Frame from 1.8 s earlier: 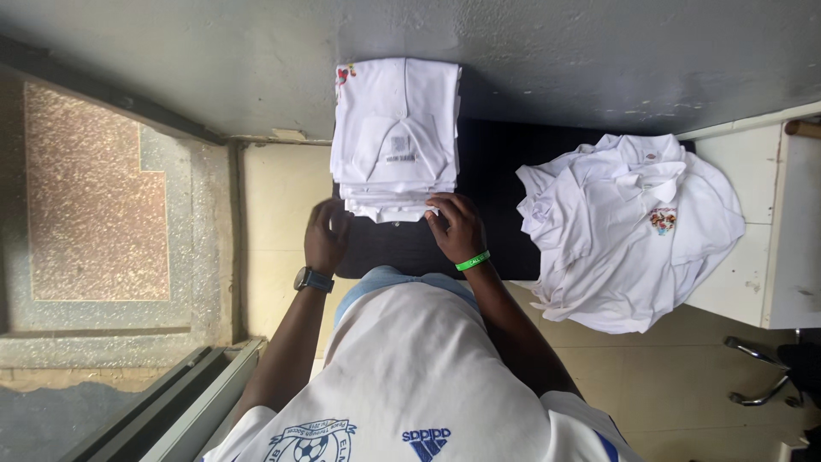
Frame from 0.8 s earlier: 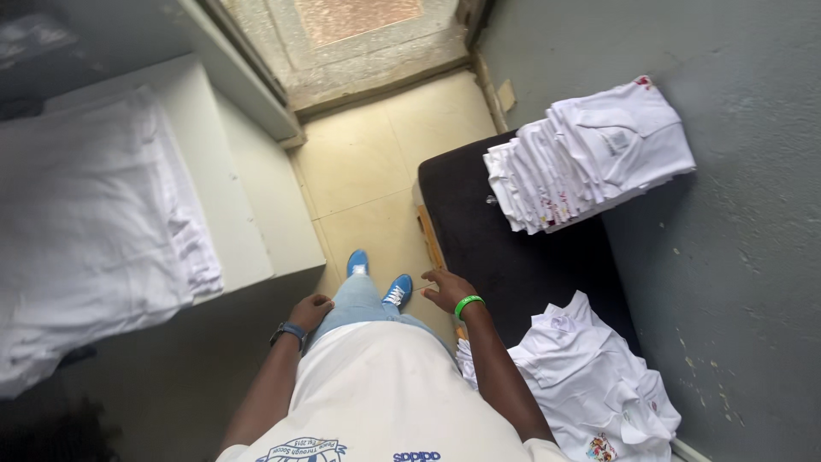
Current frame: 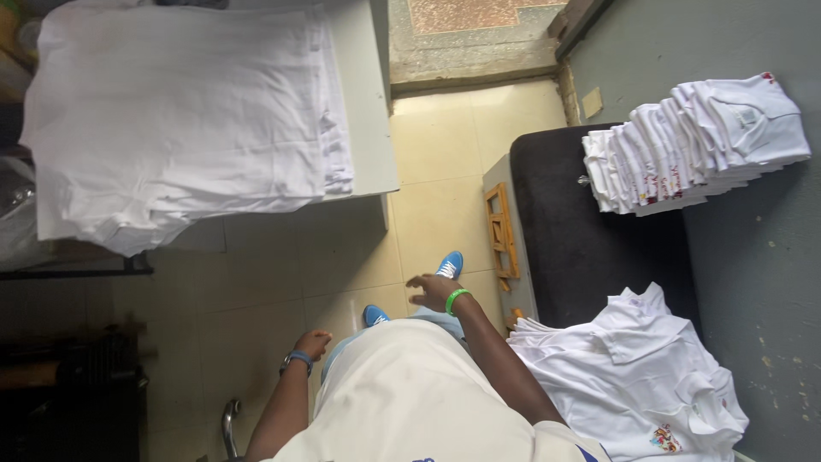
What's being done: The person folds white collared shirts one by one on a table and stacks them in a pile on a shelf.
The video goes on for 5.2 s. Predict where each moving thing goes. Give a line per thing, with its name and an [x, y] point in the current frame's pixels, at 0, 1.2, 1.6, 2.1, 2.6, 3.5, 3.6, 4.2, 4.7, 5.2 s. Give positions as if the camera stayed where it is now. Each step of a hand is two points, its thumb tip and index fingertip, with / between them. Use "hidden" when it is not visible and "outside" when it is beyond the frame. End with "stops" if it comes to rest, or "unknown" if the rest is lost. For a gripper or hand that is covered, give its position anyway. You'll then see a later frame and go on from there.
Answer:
white collared shirt with red embroidered logo: [180, 118] [242, 143] [224, 145] [220, 156] [196, 150] [186, 142] [180, 140] [209, 121] [203, 121] [200, 125]
left hand: [333, 335]/[328, 335] [119, 234]/[112, 241] [96, 216]/[78, 223] [100, 223]/[94, 229] [50, 206]/[26, 212] [48, 228]/[53, 235] [13, 214]/[22, 223] [47, 126]/[27, 119] [55, 158]/[44, 158] [56, 156]/[40, 168]
right hand: [409, 300]/[408, 287] [305, 181]/[327, 182] [301, 137]/[317, 144] [309, 159]/[321, 164] [321, 157]/[326, 161] [307, 167]/[314, 160] [304, 180]/[310, 163] [313, 95]/[330, 87] [308, 118]/[320, 121] [312, 123]/[324, 122]

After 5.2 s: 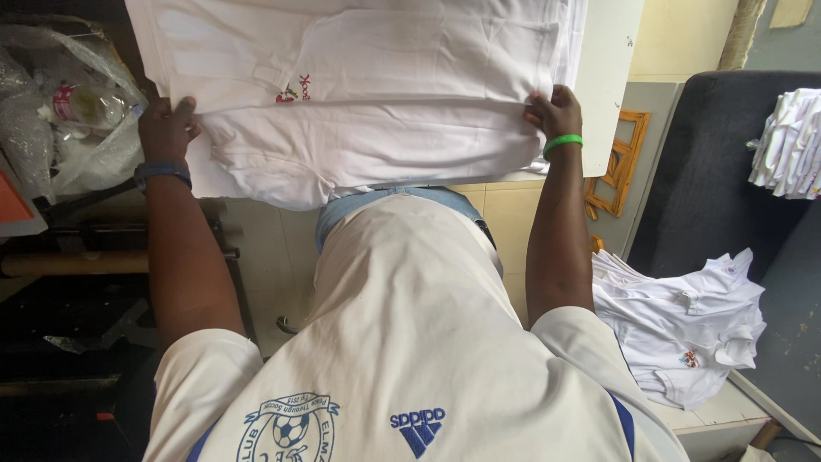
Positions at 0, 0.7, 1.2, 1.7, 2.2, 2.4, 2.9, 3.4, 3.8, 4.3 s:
white collared shirt with red embroidered logo: [359, 49] [371, 74] [365, 72] [359, 56] [364, 58] [364, 56] [347, 41] outside [381, 1] outside
left hand: [192, 97]/[182, 118] [216, 148]/[208, 151] [208, 146]/[191, 140] [219, 106]/[215, 113] [224, 131]/[213, 131] [230, 136]/[215, 140] [230, 82]/[202, 85] outside outside outside
right hand: [533, 92]/[547, 92] [550, 121]/[562, 112] [455, 72]/[459, 51] [305, 105]/[319, 114] [309, 122]/[324, 112] [319, 118]/[325, 117] outside outside outside outside

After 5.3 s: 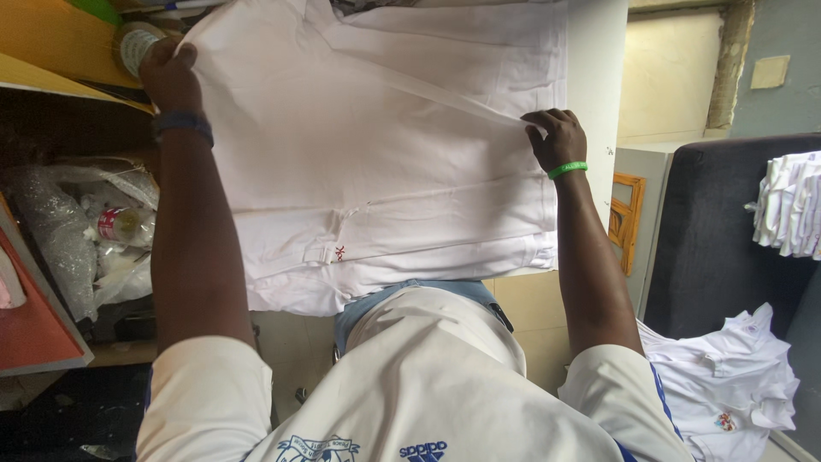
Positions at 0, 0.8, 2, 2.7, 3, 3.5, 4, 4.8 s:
white collared shirt with red embroidered logo: [372, 148] [381, 200] [388, 197] [377, 199] [380, 199] [384, 195] [383, 197] [391, 207]
left hand: [190, 48]/[189, 55] [243, 195]/[228, 190] [239, 212]/[233, 208] [239, 218]/[225, 213] [225, 193]/[215, 196] [214, 178]/[206, 182] [217, 180]/[202, 183] [386, 222]/[389, 203]
right hand: [529, 126]/[523, 117] [545, 176]/[540, 177] [301, 183]/[311, 178] [311, 210]/[315, 197] [312, 190]/[323, 177] [306, 174]/[317, 164] [311, 179]/[321, 166] [538, 181]/[547, 191]

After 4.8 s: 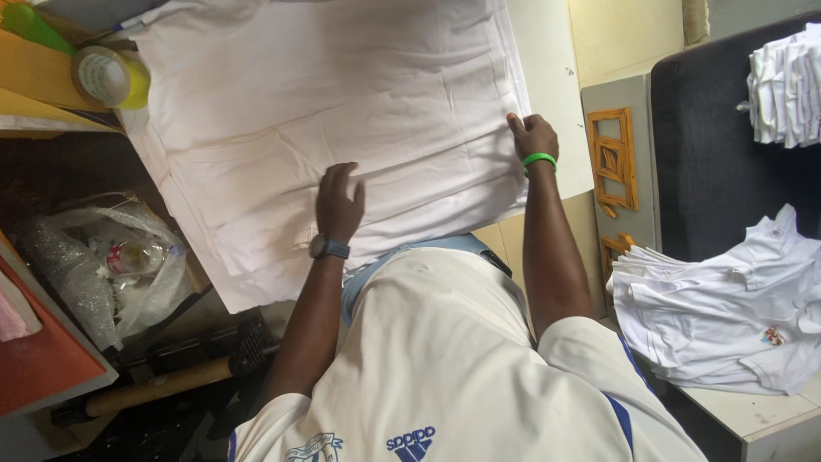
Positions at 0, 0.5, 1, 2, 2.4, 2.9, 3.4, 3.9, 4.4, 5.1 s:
white collared shirt with red embroidered logo: [366, 173] [369, 168] [355, 169] [307, 184] [310, 186] [316, 180] [309, 184] [291, 189] [298, 188] [312, 183]
left hand: [359, 183]/[356, 162] [384, 211]/[383, 200] [372, 217]/[370, 207] [347, 221]/[344, 213] [415, 216]/[418, 196] [439, 203]/[435, 197] [359, 210]/[341, 212] [327, 222]/[327, 231] [387, 225]/[381, 208] [422, 206]/[424, 197]
right hand: [507, 116]/[520, 125] [498, 112]/[516, 118] [493, 102]/[504, 98] [343, 206]/[338, 182] [394, 101]/[404, 84] [399, 100]/[391, 90] [354, 121]/[352, 105] [292, 123]/[291, 119] [360, 98]/[355, 82] [393, 94]/[390, 83]

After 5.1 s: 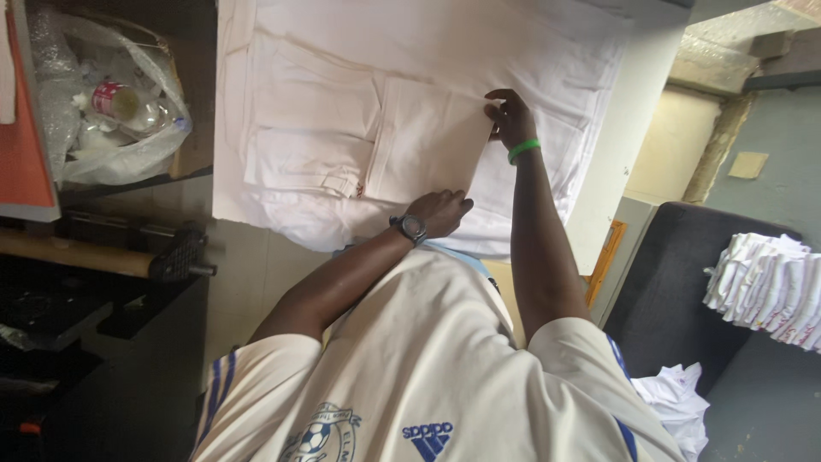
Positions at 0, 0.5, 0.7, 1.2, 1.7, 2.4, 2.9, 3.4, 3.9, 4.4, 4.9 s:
white collared shirt with red embroidered logo: [369, 139] [400, 144] [366, 140] [336, 141] [319, 146] [329, 134] [330, 108] [390, 125] [386, 135] [396, 141] [488, 250]
left hand: [457, 215]/[462, 208] [474, 225]/[453, 218] [379, 204]/[368, 206] [279, 180]/[275, 182] [278, 191]/[277, 193] [302, 176]/[304, 171] [306, 176]/[280, 183] [376, 219]/[392, 197] [363, 170]/[366, 175] [368, 181]/[367, 178] [451, 229]/[459, 218]
right hand: [485, 105]/[488, 95] [514, 104]/[516, 98] [421, 75]/[414, 63] [291, 71]/[288, 76] [285, 73]/[266, 63] [305, 96]/[310, 62] [405, 44]/[370, 44] [467, 134]/[466, 121] [441, 121]/[446, 126] [442, 137]/[445, 137] [501, 289]/[505, 260]

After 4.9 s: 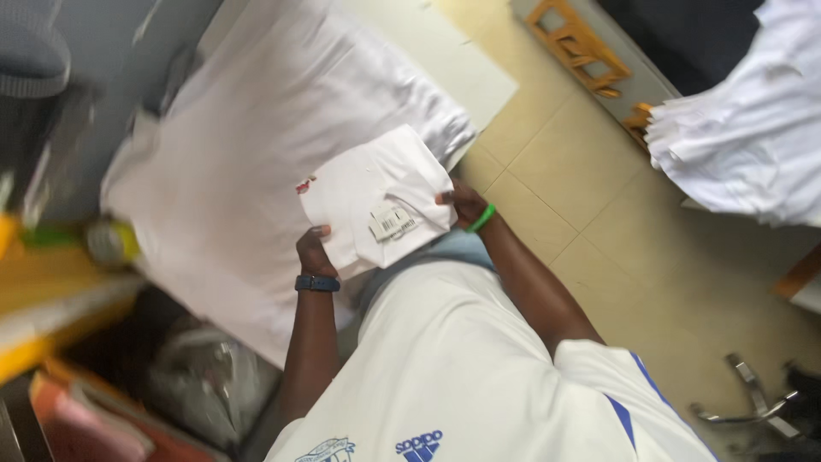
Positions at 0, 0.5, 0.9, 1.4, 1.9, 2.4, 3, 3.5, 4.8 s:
white collared shirt with red embroidered logo: [376, 199] [581, 108] [636, 70] outside outside outside stops
left hand: [334, 224]/[338, 209] [492, 91]/[506, 84] [545, 50]/[551, 46] outside outside [542, 28]/[531, 38] [561, 91]/[554, 92] [484, 243]/[482, 242] [314, 320]/[312, 331]
right hand: [433, 200]/[416, 180] [655, 112]/[630, 88] [754, 70]/[706, 54] outside outside [630, 34]/[624, 43] [675, 86]/[670, 87] [613, 179]/[610, 178] [431, 150]/[436, 132]

